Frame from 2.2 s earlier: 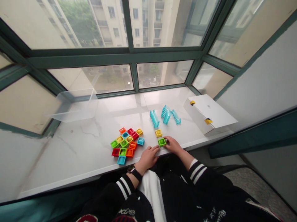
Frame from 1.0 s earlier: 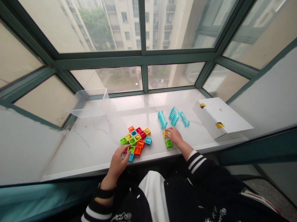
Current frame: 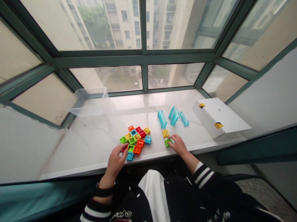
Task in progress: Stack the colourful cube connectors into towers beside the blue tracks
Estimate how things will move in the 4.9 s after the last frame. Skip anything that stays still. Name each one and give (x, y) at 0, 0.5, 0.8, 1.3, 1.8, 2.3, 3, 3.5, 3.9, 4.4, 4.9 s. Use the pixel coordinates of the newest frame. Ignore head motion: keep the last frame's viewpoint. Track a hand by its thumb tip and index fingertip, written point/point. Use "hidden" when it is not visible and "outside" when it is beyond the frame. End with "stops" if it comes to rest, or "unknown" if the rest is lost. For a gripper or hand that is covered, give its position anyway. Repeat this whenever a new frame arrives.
blue cube connector: (129, 157) (130, 156) (130, 157) (128, 160) (140, 145) (161, 137) (179, 129) (177, 130) stops
left hand: (127, 149)/(128, 145) (132, 157)/(129, 151) (132, 157)/(131, 151) (128, 159)/(130, 151) (138, 149)/(136, 139) (146, 149)/(144, 140) (142, 149)/(142, 145) (141, 149)/(141, 145) stops
right hand: (169, 141)/(168, 139) (155, 145)/(151, 141) (141, 159)/(135, 149) (143, 161)/(136, 151) (142, 151)/(141, 141) (162, 141)/(162, 133) (179, 133)/(179, 127) (178, 134)/(177, 128) (183, 133)/(182, 126) (149, 146)/(146, 137) (153, 142)/(149, 135)

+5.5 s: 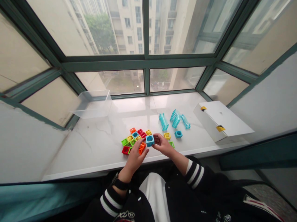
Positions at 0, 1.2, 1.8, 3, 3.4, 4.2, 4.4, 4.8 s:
blue cube connector: (150, 141) (181, 132) stops
left hand: (147, 148)/(145, 139) (141, 151)/(141, 144) (141, 152)/(140, 146) (140, 152)/(139, 145) (139, 151)/(138, 144) (134, 155)/(135, 149) (136, 157)/(139, 150) (139, 160)/(141, 152)
right hand: (151, 145)/(152, 138) (179, 136)/(180, 128) (181, 135)/(181, 128) (176, 136)/(179, 130) (176, 137)/(180, 130) (160, 143)/(159, 142) (149, 153)/(144, 146) (148, 153)/(146, 149)

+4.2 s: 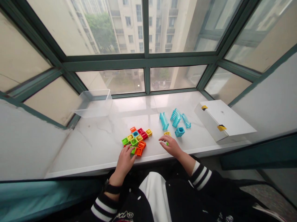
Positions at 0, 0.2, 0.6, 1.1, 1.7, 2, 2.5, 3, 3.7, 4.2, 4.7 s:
orange cube connector: (142, 145) (142, 145) (144, 146) (149, 143) (148, 143) (148, 145) (154, 143) (172, 138) (191, 132) stops
left hand: (135, 154)/(136, 148) (137, 156)/(139, 149) (139, 159)/(142, 151) (141, 161)/(143, 151) (149, 150)/(145, 143) (148, 151)/(146, 143) (151, 150)/(151, 141) (147, 151)/(148, 145) (145, 152)/(146, 147) (145, 153)/(146, 148) (142, 152)/(142, 147)
right hand: (161, 142)/(159, 141) (150, 152)/(144, 145) (148, 152)/(146, 148) (150, 146)/(151, 141) (149, 149)/(151, 141) (150, 148)/(149, 139) (153, 150)/(152, 139) unknown

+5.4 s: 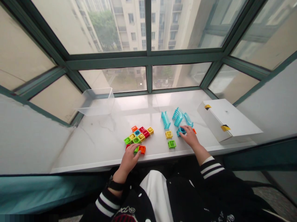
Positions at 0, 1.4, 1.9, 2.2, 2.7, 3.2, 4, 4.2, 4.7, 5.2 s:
orange cube connector: (142, 150) (142, 150) (145, 149) (148, 146) (149, 143) (147, 144) (150, 143) (153, 142) (187, 132) (198, 129)
left hand: (139, 150)/(141, 145) (134, 153)/(139, 146) (137, 152)/(140, 145) (139, 151)/(140, 144) (139, 152)/(139, 144) (148, 148)/(145, 138) (150, 149)/(148, 141) (150, 151)/(149, 140) (141, 147)/(141, 141) (139, 151)/(138, 144)
right hand: (180, 132)/(180, 127) (144, 154)/(143, 149) (146, 154)/(148, 150) (149, 150)/(150, 147) (151, 148)/(150, 142) (152, 150)/(149, 141) (150, 150)/(150, 137) (152, 149)/(152, 136) (184, 137)/(186, 127) (195, 132)/(199, 125)

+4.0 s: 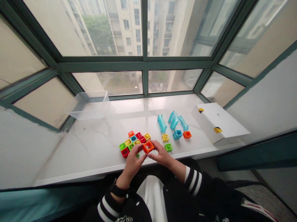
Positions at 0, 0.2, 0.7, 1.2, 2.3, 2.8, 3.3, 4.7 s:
orange cube connector: (148, 147) (151, 146) (183, 135) (193, 132) (189, 132) stops
left hand: (147, 153)/(145, 145) (148, 155)/(146, 144) (138, 152)/(138, 145) (135, 156)/(134, 148) (135, 155)/(134, 148) (135, 155)/(133, 148) (135, 156)/(133, 149) (134, 157)/(134, 150)
right hand: (148, 155)/(147, 141) (149, 153)/(149, 140) (181, 140)/(183, 130) (191, 134)/(194, 128) (185, 136)/(188, 132) (185, 136)/(187, 132) (185, 136)/(187, 132) (174, 137)/(179, 135)

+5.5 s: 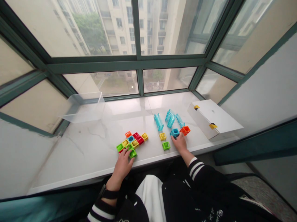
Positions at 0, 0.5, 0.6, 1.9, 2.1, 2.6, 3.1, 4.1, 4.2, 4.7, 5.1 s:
yellow cube connector: (145, 137) (145, 137) (145, 137) (147, 145) (147, 146) (147, 146) (146, 146) (148, 143) (147, 144) (149, 145) (151, 146)
left hand: (132, 157)/(132, 151) (132, 159)/(132, 150) (132, 159)/(133, 150) (140, 156)/(142, 145) (140, 155)/(142, 146) (140, 156)/(142, 146) (141, 156)/(142, 146) (145, 152)/(144, 140) (145, 150)/(143, 141) (147, 151)/(144, 143) (149, 152)/(147, 145)
right hand: (172, 136)/(177, 133) (172, 138)/(177, 134) (173, 140)/(178, 136) (149, 147)/(144, 143) (149, 147)/(144, 144) (148, 148)/(143, 144) (148, 148)/(143, 145) (149, 148)/(148, 140) (149, 149)/(146, 140) (149, 149)/(148, 138) (150, 153)/(149, 139)

